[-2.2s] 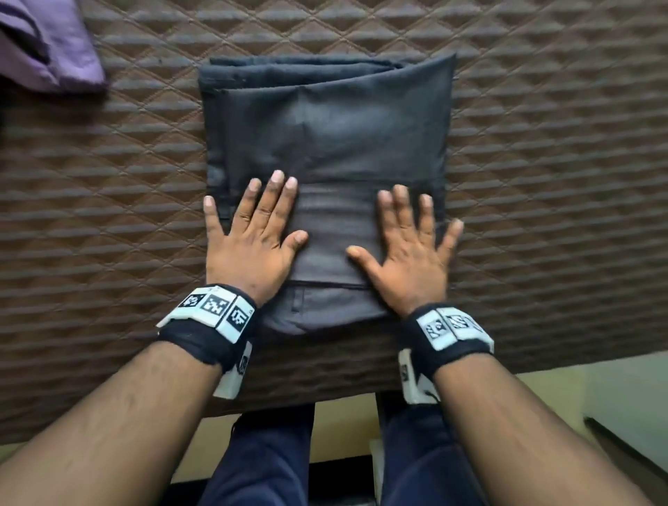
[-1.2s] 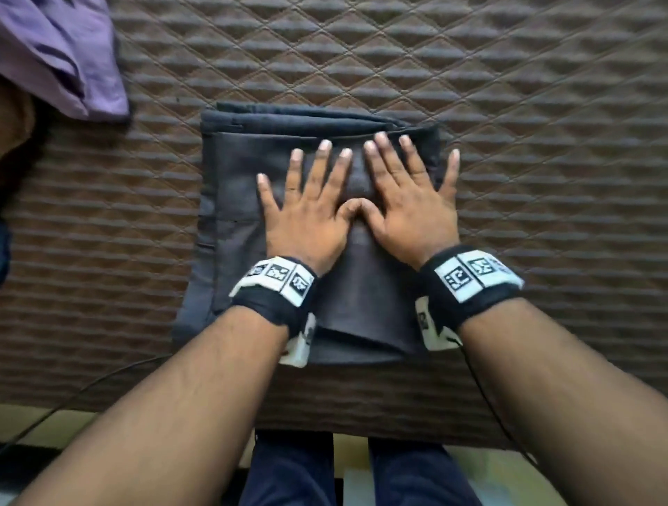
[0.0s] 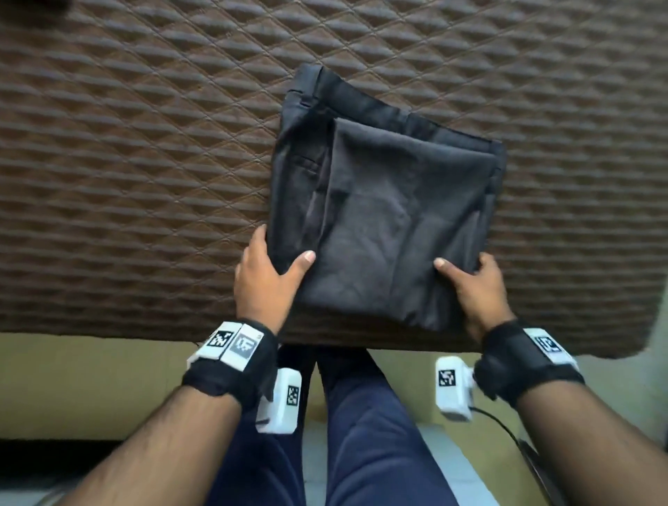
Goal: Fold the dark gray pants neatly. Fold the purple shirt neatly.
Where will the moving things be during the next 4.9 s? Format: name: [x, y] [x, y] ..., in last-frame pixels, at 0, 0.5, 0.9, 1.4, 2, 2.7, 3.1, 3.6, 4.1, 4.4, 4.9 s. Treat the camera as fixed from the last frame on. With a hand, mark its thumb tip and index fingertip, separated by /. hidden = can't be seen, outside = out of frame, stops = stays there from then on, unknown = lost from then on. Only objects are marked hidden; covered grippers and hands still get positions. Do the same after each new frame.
dark gray pants: [384, 209] [392, 225] [560, 103] outside outside outside stops
left hand: [311, 253]/[266, 228] [332, 260]/[321, 209] [572, 54]/outside outside outside [362, 25]/outside [51, 144]/outside [58, 159]/outside outside/[27, 116] unknown
right hand: [435, 262]/[453, 250] [479, 270]/[482, 258] outside outside outside outside [125, 7]/outside outside outside unknown

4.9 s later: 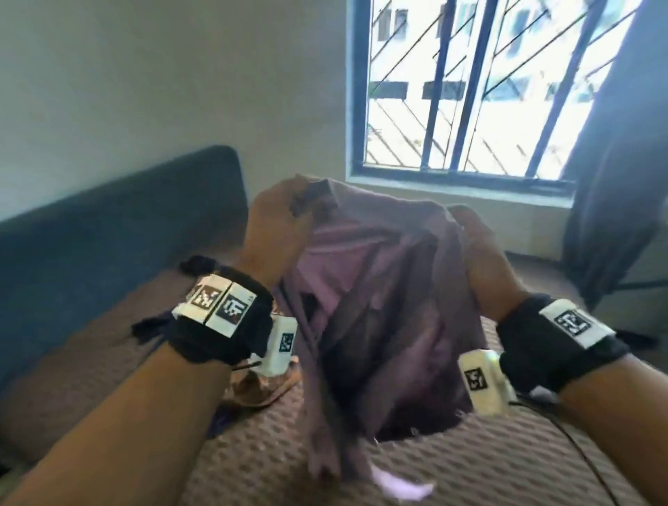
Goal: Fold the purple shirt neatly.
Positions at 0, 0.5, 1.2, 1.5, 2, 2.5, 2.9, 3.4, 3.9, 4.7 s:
purple shirt: [381, 318] [353, 394] [382, 451] [382, 450] [342, 397] [317, 346] [341, 396] [349, 382] [376, 436] [391, 440]
left hand: [320, 198]/[325, 192] [269, 206]/[274, 213] [415, 395]/[400, 338] [393, 334]/[406, 326] [401, 245]/[410, 246] [269, 155]/[272, 150] [210, 271]/[209, 270] [222, 290]/[216, 292] [379, 356]/[378, 350] [396, 365]/[399, 362]
right hand: [443, 215]/[434, 221] [413, 366]/[407, 368] [415, 347]/[392, 340] [436, 350]/[430, 337] [379, 371]/[377, 346] [404, 321]/[403, 320] [465, 332]/[444, 317] [451, 293]/[440, 288] [377, 357]/[381, 340] [407, 371]/[418, 358]

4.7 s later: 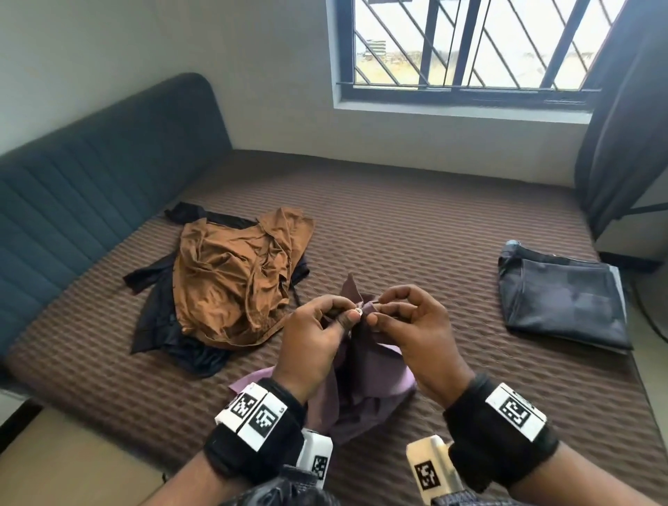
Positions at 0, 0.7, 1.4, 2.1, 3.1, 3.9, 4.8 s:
left hand: [357, 314]/[359, 311] [364, 306]/[361, 328] [340, 320]/[346, 318] [335, 361]/[318, 355] [360, 327]/[352, 323] [352, 313]/[356, 303] [367, 337]/[369, 329]
right hand: [369, 320]/[380, 305] [362, 323]/[369, 307] [341, 331]/[345, 323] [395, 302]/[393, 304] [366, 322]/[364, 323] [369, 299]/[368, 292] [370, 334]/[369, 318]

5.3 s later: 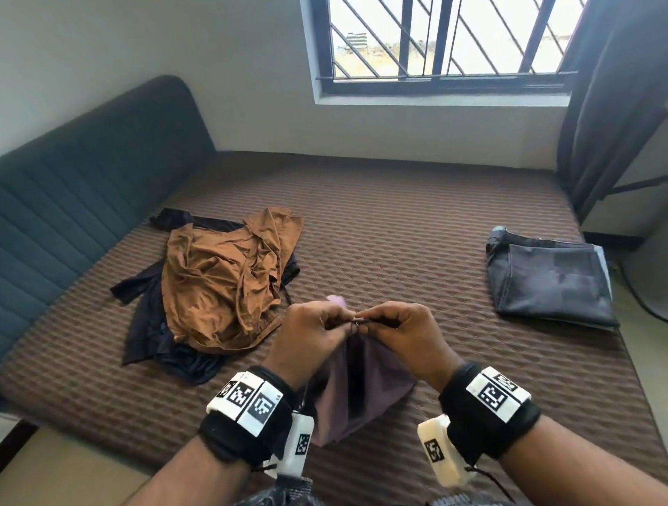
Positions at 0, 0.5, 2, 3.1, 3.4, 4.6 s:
purple shirt: [357, 384] [360, 383] [338, 368] [349, 385] [349, 386] [332, 380]
left hand: [357, 325]/[360, 316] [359, 317]/[358, 324] [303, 302]/[293, 309] [338, 328]/[336, 322] [337, 332]/[339, 327] [274, 307]/[285, 296]
right hand: [357, 328]/[355, 317] [371, 311]/[361, 306] [368, 326]/[374, 328] [348, 328]/[342, 322] [345, 328]/[340, 327] [350, 368]/[362, 355]

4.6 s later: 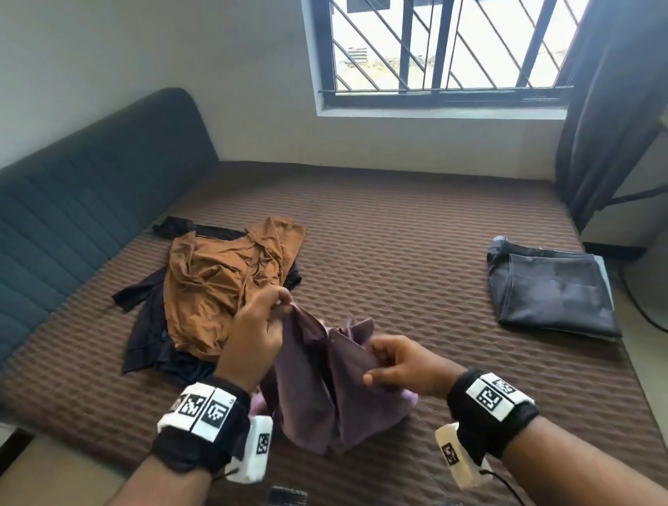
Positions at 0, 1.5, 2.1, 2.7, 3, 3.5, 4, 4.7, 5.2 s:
purple shirt: [336, 388] [352, 394] [357, 407] [358, 407] [354, 412] [342, 400] [362, 405] [368, 411] [366, 415]
left hand: [278, 315]/[289, 304] [346, 326]/[347, 321] [366, 323]/[345, 352] [355, 335]/[347, 351] [336, 341]/[335, 349] [267, 319]/[280, 314] [357, 327]/[363, 317] [357, 339]/[362, 330] [360, 344]/[365, 342]
right hand: [353, 376]/[365, 362] [364, 328]/[354, 321] [359, 343]/[359, 340] [354, 345]/[358, 338] [359, 363]/[365, 350] [413, 373]/[410, 372] [369, 329]/[366, 328] [381, 340]/[364, 333] [371, 344]/[363, 340]

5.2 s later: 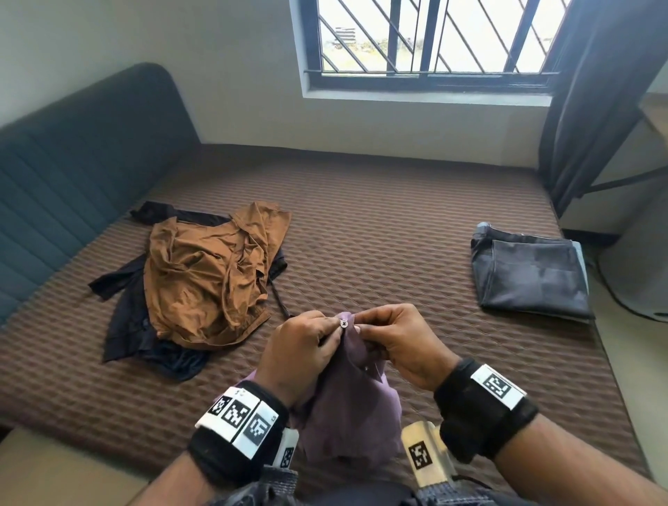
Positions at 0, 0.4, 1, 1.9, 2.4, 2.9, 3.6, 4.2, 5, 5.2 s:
purple shirt: [350, 399] [354, 407] [349, 398] [348, 396] [349, 401] [345, 404] [343, 396] [341, 404] [350, 381] [352, 379]
left hand: [344, 328]/[349, 327] [348, 327]/[333, 356] [326, 358]/[320, 365] [333, 329]/[342, 320] [342, 325]/[343, 334] [345, 323]/[326, 349] [331, 307]/[331, 327] [293, 336]/[307, 336] [339, 316]/[345, 308] [339, 305]/[347, 301]
right hand: [355, 329]/[347, 325] [346, 343]/[349, 342] [346, 329]/[356, 326] [349, 319]/[347, 318] [362, 333]/[343, 322] [341, 337]/[342, 334] [333, 317]/[336, 320] [351, 363]/[372, 372] [361, 305]/[354, 304] [360, 301]/[353, 300]

